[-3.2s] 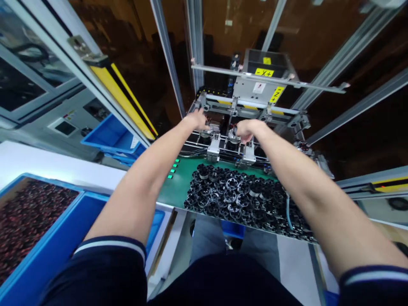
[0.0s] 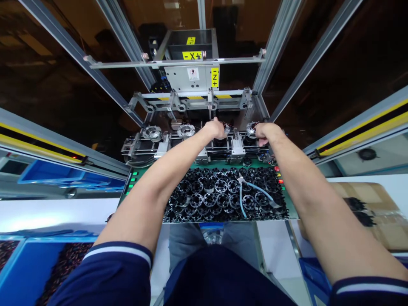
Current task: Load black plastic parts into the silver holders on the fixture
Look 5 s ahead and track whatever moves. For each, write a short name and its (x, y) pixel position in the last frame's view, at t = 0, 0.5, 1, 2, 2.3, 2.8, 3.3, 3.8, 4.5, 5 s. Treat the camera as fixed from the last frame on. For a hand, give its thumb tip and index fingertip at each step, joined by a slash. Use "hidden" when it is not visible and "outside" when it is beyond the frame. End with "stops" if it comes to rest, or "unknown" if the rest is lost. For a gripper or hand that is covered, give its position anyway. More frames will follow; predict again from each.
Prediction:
black plastic stator core with metal ring: hidden hidden hidden hidden hidden (147, 214) (125, 175) (156, 147) (114, 193) (131, 199)
black plastic stator core with metal ring: hidden hidden hidden hidden hidden (151, 212) (181, 161) (197, 145) (152, 199) (153, 209)
copper-wound black stator: (224, 129) (172, 159) (129, 201) (121, 207) stops
copper-wound black stator: (254, 128) (254, 129) (216, 158) (136, 218) stops
left hand: (227, 134)/(220, 127) (172, 167)/(166, 168) (129, 203)/(127, 203) (112, 205)/(115, 210) (109, 218)/(114, 216) (152, 218)/(152, 215) (130, 183)/(121, 167) (163, 150)/(155, 143) (99, 206)/(125, 176) (120, 212)/(152, 185)

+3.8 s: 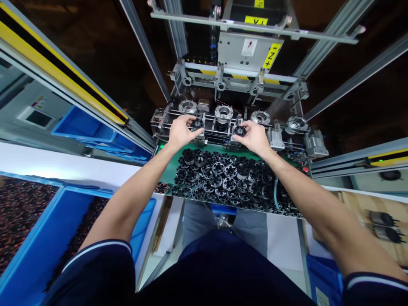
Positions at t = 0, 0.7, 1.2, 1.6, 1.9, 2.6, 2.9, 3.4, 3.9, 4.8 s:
black plastic stator core with metal ring: (197, 125) (199, 160) (210, 170) (215, 156) (214, 146) (195, 118) (201, 122) (180, 141) (177, 165) (168, 159)
black plastic stator core with metal ring: (240, 131) (247, 170) (247, 181) (234, 163) (231, 151) (242, 127) (239, 131) (228, 110) (226, 111) (225, 113)
left hand: (204, 130)/(196, 121) (200, 168)/(201, 146) (216, 178)/(222, 160) (220, 156)/(220, 146) (222, 148)/(223, 139) (204, 128)/(201, 118) (206, 128)/(203, 117) (181, 141)/(178, 141) (170, 169)/(178, 161) (158, 163)/(174, 155)
right hand: (234, 137)/(239, 129) (253, 182)/(248, 157) (250, 187)/(243, 162) (233, 169)/(231, 153) (230, 156)/(229, 142) (233, 135)/(237, 127) (233, 136)/(237, 127) (223, 116)/(225, 103) (225, 117)/(221, 107) (163, 167)/(156, 159)

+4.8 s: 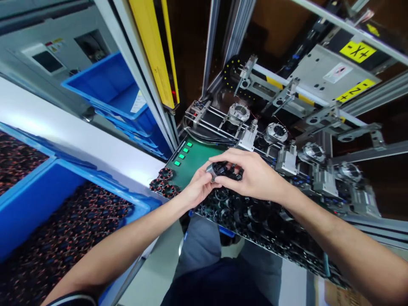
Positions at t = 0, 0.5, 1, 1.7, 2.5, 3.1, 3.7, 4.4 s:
black plastic stator core with metal ring: (221, 171) (247, 103) (242, 107) (240, 110) stops
black plastic stator core with metal ring: hidden hidden hidden (210, 184) (294, 162) (299, 160) outside outside
black plastic stator core with metal ring: hidden hidden hidden (231, 192) (387, 194) (350, 185) outside outside
left hand: (212, 173)/(220, 163) (199, 164)/(208, 163) (183, 151)/(200, 155) (216, 187)/(213, 185) (308, 181)/(291, 149) (308, 172)/(299, 154) outside outside
right hand: (214, 180)/(206, 165) (240, 109)/(246, 96) (238, 113)/(241, 102) (222, 200)/(223, 197) (370, 199)/(378, 179) (332, 184)/(339, 177) outside outside

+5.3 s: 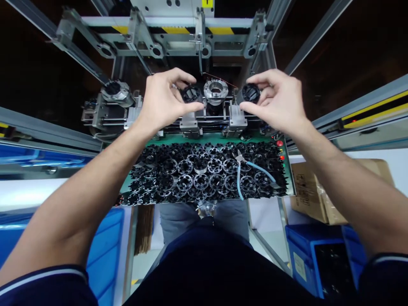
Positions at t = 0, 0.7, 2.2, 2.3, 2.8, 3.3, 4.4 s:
black plastic stator core with metal ring: (192, 94) (188, 111) (145, 169) (144, 170) (179, 162) (219, 72) (216, 87)
black plastic stator core with metal ring: (251, 94) (242, 103) (268, 80) (267, 82) (264, 86) stops
left hand: (207, 106)/(192, 90) (202, 125)/(194, 107) (140, 179)/(142, 163) (137, 179)/(144, 165) (165, 170)/(186, 158) (117, 91)/(98, 70) (134, 119)/(102, 79)
right hand: (238, 111)/(246, 88) (234, 114)/(240, 97) (264, 93)/(260, 79) (263, 97)/(259, 80) (175, 188)/(142, 161) (216, 80)/(212, 63) (221, 115)/(217, 81)

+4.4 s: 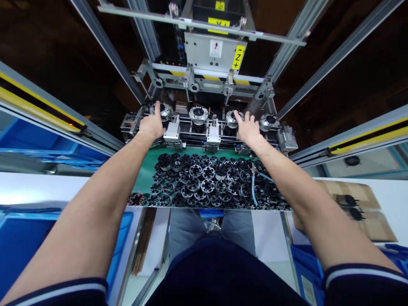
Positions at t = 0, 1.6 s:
left hand: (169, 131)/(154, 101) (203, 142)/(191, 114)
right hand: (236, 135)/(235, 111) (284, 143)/(293, 124)

